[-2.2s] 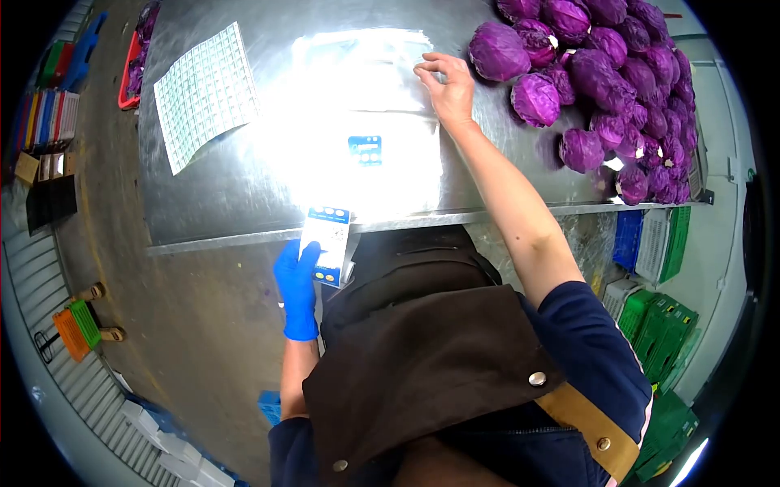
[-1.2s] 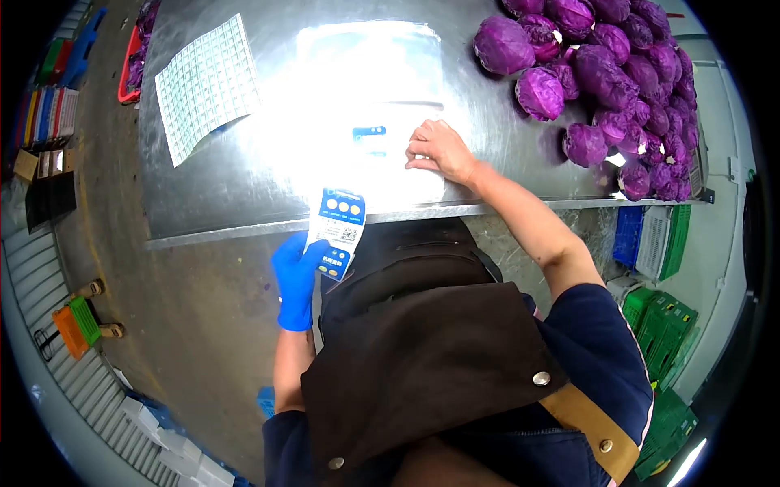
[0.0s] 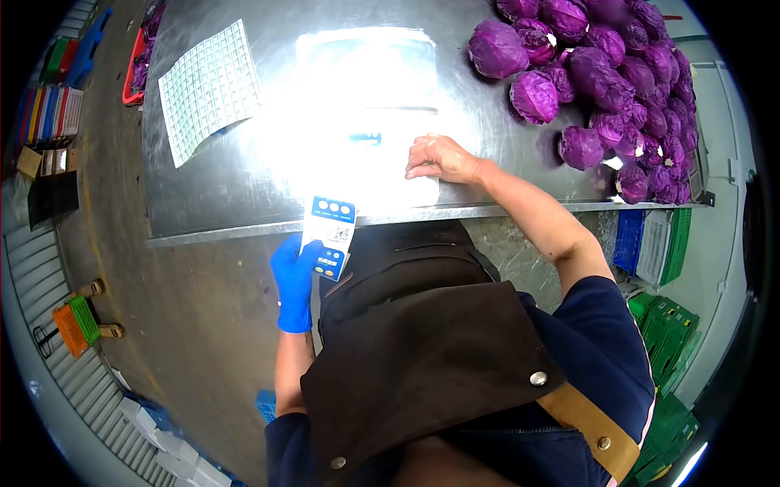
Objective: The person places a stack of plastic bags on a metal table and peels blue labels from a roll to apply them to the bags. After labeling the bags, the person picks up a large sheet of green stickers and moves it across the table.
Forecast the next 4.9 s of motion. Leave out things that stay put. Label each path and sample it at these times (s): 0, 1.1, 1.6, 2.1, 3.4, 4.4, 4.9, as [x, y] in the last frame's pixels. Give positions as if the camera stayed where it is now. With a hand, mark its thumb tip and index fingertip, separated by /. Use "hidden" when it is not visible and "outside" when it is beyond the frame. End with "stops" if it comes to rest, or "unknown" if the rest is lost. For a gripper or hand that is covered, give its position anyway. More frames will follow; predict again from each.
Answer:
strip of blue labels on white backing: [329, 237] [338, 239] [314, 243] [307, 229] [334, 242] [307, 234] [332, 231]
blue and white label: [330, 219] [343, 228] [369, 150] [367, 150] hidden hidden hidden
blue and white label: hidden hidden [313, 221] [304, 213] [367, 145] hidden hidden
blue and white label: hidden hidden hidden hidden [339, 228] [307, 211] [338, 209]
left hand: [316, 243]/[318, 236] [326, 223]/[325, 222] [303, 236]/[303, 231] [294, 228]/[296, 221] [332, 235]/[329, 241] [307, 231]/[307, 222] [331, 243]/[328, 221]
right hand: [412, 175]/[412, 173] [355, 205]/[360, 192] [376, 153]/[380, 117] [413, 162]/[414, 157] [375, 137]/[379, 126] [408, 123]/[411, 128] [346, 207]/[333, 192]

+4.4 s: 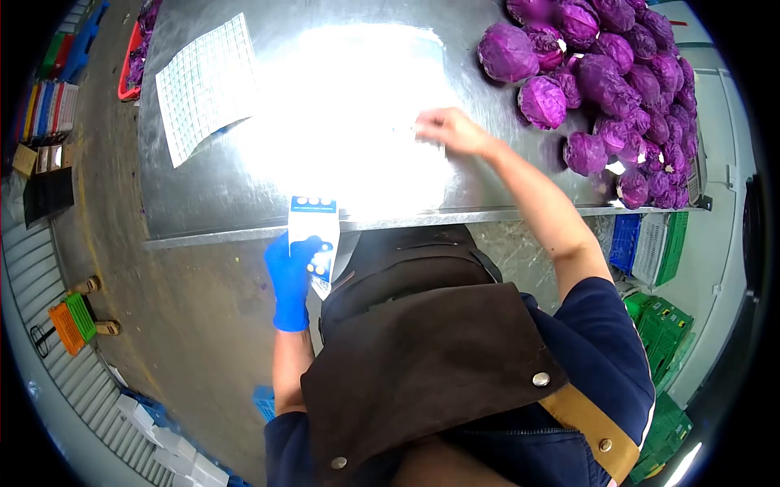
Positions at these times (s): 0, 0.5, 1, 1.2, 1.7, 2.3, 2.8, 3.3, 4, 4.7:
strip of blue labels on white backing: [314, 240] [342, 238] [345, 249] [342, 248] [322, 252] [327, 240] [334, 244] [342, 235] [342, 259] [333, 265]
blue and white label: [313, 215] [346, 215] [353, 191] [387, 135] [375, 145] [376, 145] hidden hidden hidden hidden
blue and white label: hidden hidden hidden hidden hidden hidden hidden [346, 210] [384, 149] [381, 145]
clear plastic bag: [372, 156] [372, 156] [372, 156] [372, 156] [372, 156] [374, 162] [379, 93] hidden hidden hidden
left hand: [315, 238]/[314, 227] [340, 250]/[336, 227] [343, 241]/[338, 236] [327, 237]/[326, 231] [307, 246]/[306, 234] [313, 233]/[313, 224] [319, 236]/[320, 227] [325, 220]/[323, 216] [333, 260]/[320, 276] [326, 269]/[321, 280]
right hand: [418, 127]/[420, 131] [357, 216]/[343, 198] [370, 184]/[373, 175] [390, 136]/[397, 120] [392, 164]/[389, 129] [418, 166]/[423, 156] [437, 70]/[439, 79] [354, 219]/[353, 200] [390, 152]/[398, 139] [388, 162]/[388, 125]

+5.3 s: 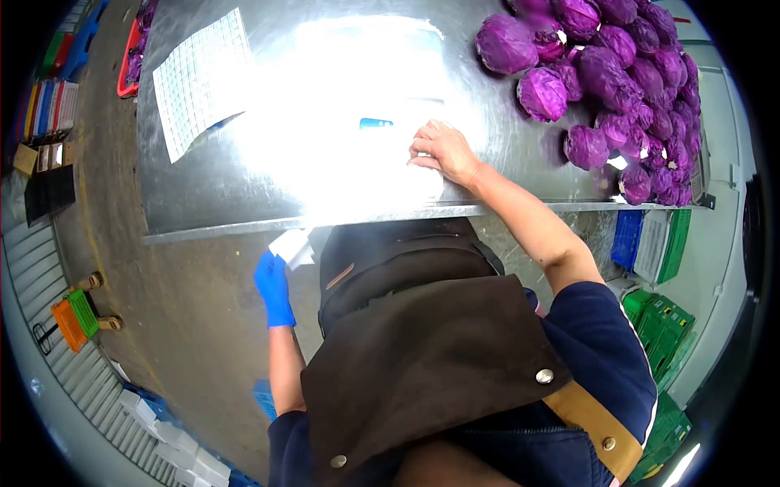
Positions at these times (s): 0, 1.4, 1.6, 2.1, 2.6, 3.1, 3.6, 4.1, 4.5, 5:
clear plastic bag: hidden [371, 148] [371, 148] [372, 152] [376, 263] hidden hidden hidden hidden hidden
left hand: [278, 257]/[279, 249] [380, 185]/[376, 168] [376, 185]/[369, 165] [372, 188]/[367, 169] [303, 315]/[288, 308] [350, 325]/[346, 318] [333, 312]/[329, 305] [385, 179]/[376, 143] [393, 132]/[376, 101] [394, 131]/[378, 98]
right hand: [417, 164]/[416, 146] [439, 98]/[440, 90] [431, 121]/[428, 102] [421, 134]/[417, 114] [420, 202]/[414, 202] [398, 175]/[396, 171] [386, 187]/[388, 179] [426, 112]/[448, 89] [409, 38]/[424, 5] [398, 35]/[398, 21]

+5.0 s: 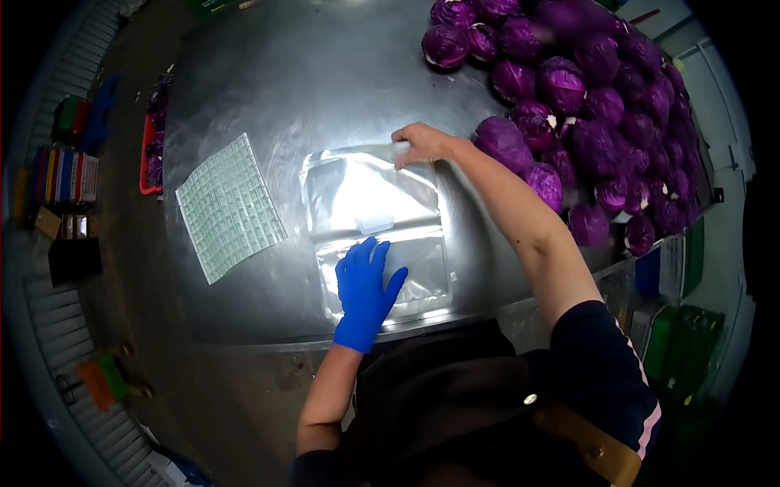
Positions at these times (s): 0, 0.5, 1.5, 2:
stack of labeled clear plastic bags: [370, 190] [359, 247] [366, 291] [366, 291]
left hand: [406, 272]/[389, 245] [369, 301]/[364, 280] [377, 318]/[366, 279] [269, 317]/[267, 302]
right hand: [399, 165]/[397, 144] [435, 248]/[425, 238] [394, 289]/[389, 259] [256, 242]/[250, 237]

